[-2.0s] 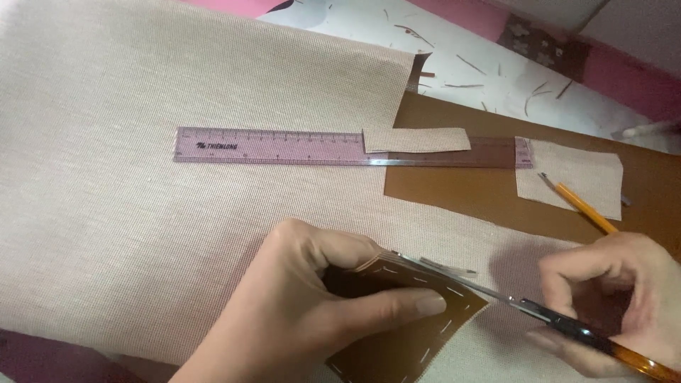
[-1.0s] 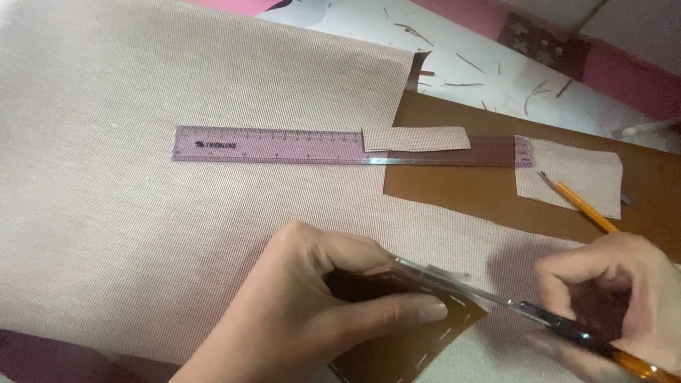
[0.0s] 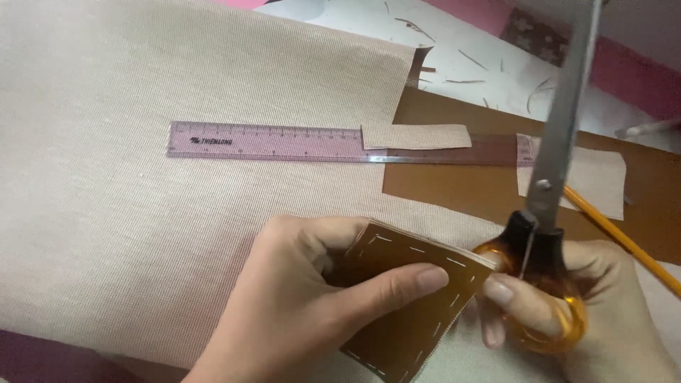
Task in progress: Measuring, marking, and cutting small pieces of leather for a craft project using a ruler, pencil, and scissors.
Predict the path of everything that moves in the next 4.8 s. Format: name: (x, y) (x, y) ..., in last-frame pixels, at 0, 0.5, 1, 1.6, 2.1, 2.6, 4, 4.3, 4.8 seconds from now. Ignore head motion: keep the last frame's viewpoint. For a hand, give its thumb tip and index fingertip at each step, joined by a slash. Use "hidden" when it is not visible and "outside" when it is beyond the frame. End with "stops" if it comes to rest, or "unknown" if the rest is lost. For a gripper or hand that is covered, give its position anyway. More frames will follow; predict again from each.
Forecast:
orange-handled scissors: (541, 207) (552, 210) (533, 214) (496, 225) (542, 196) (558, 183) (492, 232) stops
stitched brown leather card holder: (410, 301) (414, 299) (412, 295) (400, 290) (437, 245) (464, 302) (393, 339) stops
plain brown leather piece: hidden hidden hidden hidden hidden (496, 298) (444, 334) (447, 334) (444, 329)
left hand: (436, 278)/(438, 270) (443, 270)/(445, 263) (438, 260)/(437, 250) (426, 241)/(425, 227) (450, 284)/(451, 231) (439, 281)/(451, 264) (439, 298)/(448, 265) (439, 302)/(451, 262) (435, 281)/(450, 275)
right hand: (482, 284)/(473, 282) (483, 282)/(488, 309) (479, 291)/(475, 290) (448, 313)/(455, 303) (478, 273)/(481, 280) (524, 338)/(572, 261) (456, 308)/(469, 296) (457, 304)/(470, 293) (458, 306)/(466, 287)

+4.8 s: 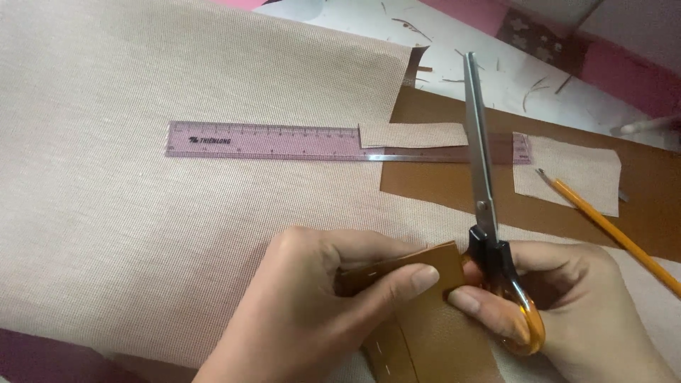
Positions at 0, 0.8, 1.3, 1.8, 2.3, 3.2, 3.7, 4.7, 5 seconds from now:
orange-handled scissors: (486, 226) (505, 212) (507, 210) (516, 182) (505, 197) (536, 193) (536, 193) (536, 193) (517, 192)
stitched brown leather card holder: (389, 338) (366, 293) (368, 298) (374, 328) (396, 281) (524, 159) (549, 122) (605, 72) (569, 107)
plain brown leather piece: (442, 324) (404, 261) (403, 264) (420, 309) (429, 319) (451, 248) (468, 203) (481, 177) (457, 183)
left hand: (432, 275)/(447, 270) (384, 221)/(396, 208) (399, 237)/(408, 217) (419, 284)/(421, 267) (428, 297)/(429, 286) (499, 218)/(474, 206) (471, 188)/(472, 182) (466, 154)/(470, 153) (464, 183)/(471, 154)
right hand: (456, 302)/(463, 284) (466, 295)/(476, 284) (470, 286)/(481, 279) (567, 192)/(550, 195) (527, 219)/(514, 210) (461, 272)/(483, 277) (498, 237)/(488, 231) (604, 161)/(601, 178) (587, 210)/(566, 167)

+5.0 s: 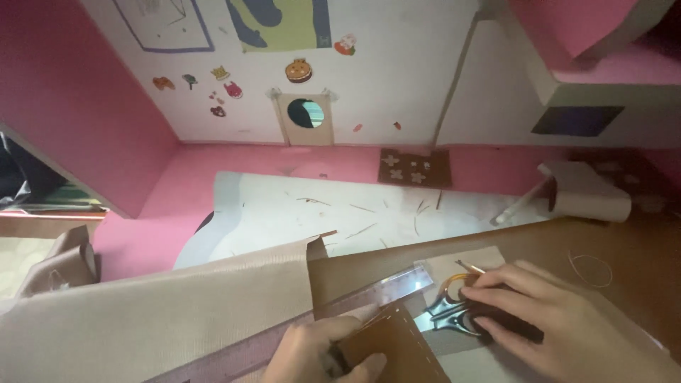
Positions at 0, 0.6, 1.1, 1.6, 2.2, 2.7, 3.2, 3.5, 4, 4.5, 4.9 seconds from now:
orange-handled scissors: (438, 316) (468, 310) (450, 306) (450, 306) (464, 355) (486, 377) (486, 380) (481, 380) (477, 373) (471, 363) (469, 363)
stitched brown leather card holder: (392, 338) (394, 350) (389, 371) stops
plain brown leather piece: (378, 351) (366, 362) (370, 362) (406, 357) (341, 312) (348, 316) (353, 318) (353, 316) (353, 310) (349, 303) (346, 303)
left hand: (379, 357)/(385, 312) (359, 344)/(361, 327) (363, 330)/(359, 329) (414, 362)/(411, 349) (353, 315)/(357, 354) (359, 323)/(352, 357) (364, 325)/(353, 361) (363, 327)/(362, 350) (362, 321)/(356, 350) (355, 312)/(367, 319) (353, 309)/(368, 315)
right hand: (485, 327)/(457, 294) (510, 327)/(497, 311) (444, 370)/(452, 362) (437, 365)/(435, 346) (475, 382)/(527, 374) (578, 382)/outside (586, 374)/(581, 366) (566, 363)/(560, 368) unknown

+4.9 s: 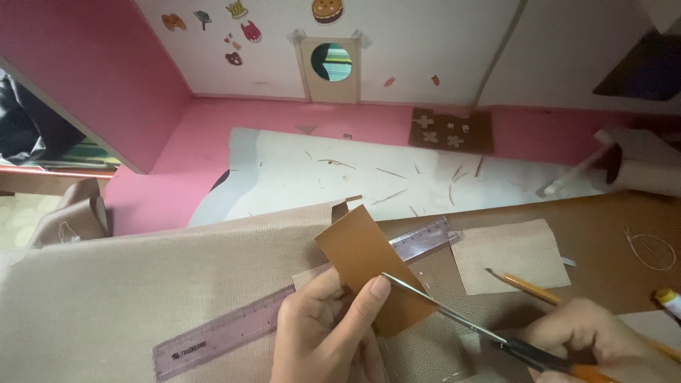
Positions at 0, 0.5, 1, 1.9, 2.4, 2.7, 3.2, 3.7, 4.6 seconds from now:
orange-handled scissors: (500, 342) (499, 339) (494, 336) (497, 331) (501, 329) (499, 328) (499, 327) (498, 328) (497, 339)
plain brown leather piece: (375, 271) (373, 269) (370, 268) (365, 267) (362, 266) (362, 265) (361, 266) (361, 269) (386, 300)
left hand: (383, 277)/(398, 285) (379, 277)/(394, 278) (376, 275)/(394, 278) (375, 277)/(387, 285) (374, 279)/(385, 280) (374, 278)/(384, 280) (383, 283)/(382, 310) (386, 285)/(375, 336) (413, 308)/(398, 336)
right hand: (531, 378)/outside (523, 378)/(568, 382) (519, 378)/(579, 360) (516, 368)/(572, 365) (516, 366)/(569, 367) (511, 366)/(567, 368) (509, 364)/(570, 365) (507, 363)/(571, 360) (502, 374)/(570, 368)

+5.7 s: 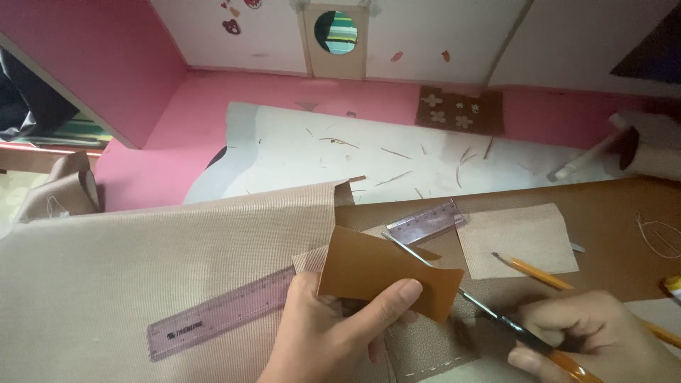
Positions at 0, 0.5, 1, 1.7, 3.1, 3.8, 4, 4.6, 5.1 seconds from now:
plain brown leather piece: (388, 272) (388, 273) (387, 269) (368, 264) (401, 303) stops
left hand: (414, 286)/(401, 306) (413, 284)/(405, 293) (412, 282)/(413, 284) (388, 262)/(381, 301) (420, 304)/(426, 317) (420, 302)/(388, 339) (425, 303)/(393, 338) (424, 304)/(397, 335) (420, 299)/(389, 344)
right hand: (507, 354)/(576, 345) (505, 355)/(568, 355) (509, 351)/(563, 358) (515, 351)/(576, 352) (528, 370)/(569, 368) (522, 365)/(551, 372) (517, 366)/(547, 371) (517, 364)/(555, 370) (518, 361)/(558, 363)

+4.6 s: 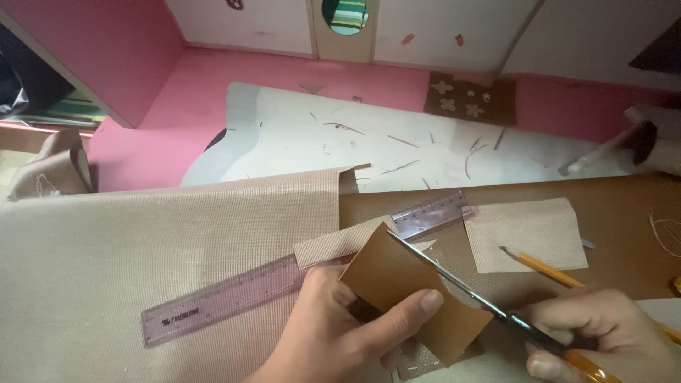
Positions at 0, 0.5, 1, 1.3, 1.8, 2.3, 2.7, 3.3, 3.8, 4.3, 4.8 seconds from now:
plain brown leather piece: (412, 293) (409, 290) (395, 285) (391, 280) (385, 275) (384, 273) (385, 290) (397, 301) (404, 293) (441, 306) (407, 315)
left hand: (435, 297)/(405, 329) (431, 293)/(396, 338) (414, 285)/(394, 328) (406, 284)/(371, 321) (397, 278)/(369, 316) (394, 278)/(366, 318) (387, 255)/(401, 272) (393, 263)/(394, 291) (386, 252)/(374, 298) (400, 269)/(383, 323) (399, 266)/(383, 311)
right hand: (523, 360)/(560, 367) (523, 357)/(564, 360) (527, 353)/(561, 360) (528, 353)/(566, 358) (526, 353)/(558, 365) (524, 352)/(560, 365) (531, 363)/(585, 353) (524, 367)/(590, 346) (523, 361)/(560, 363) (531, 365)/(584, 354) (533, 372)/(576, 365)

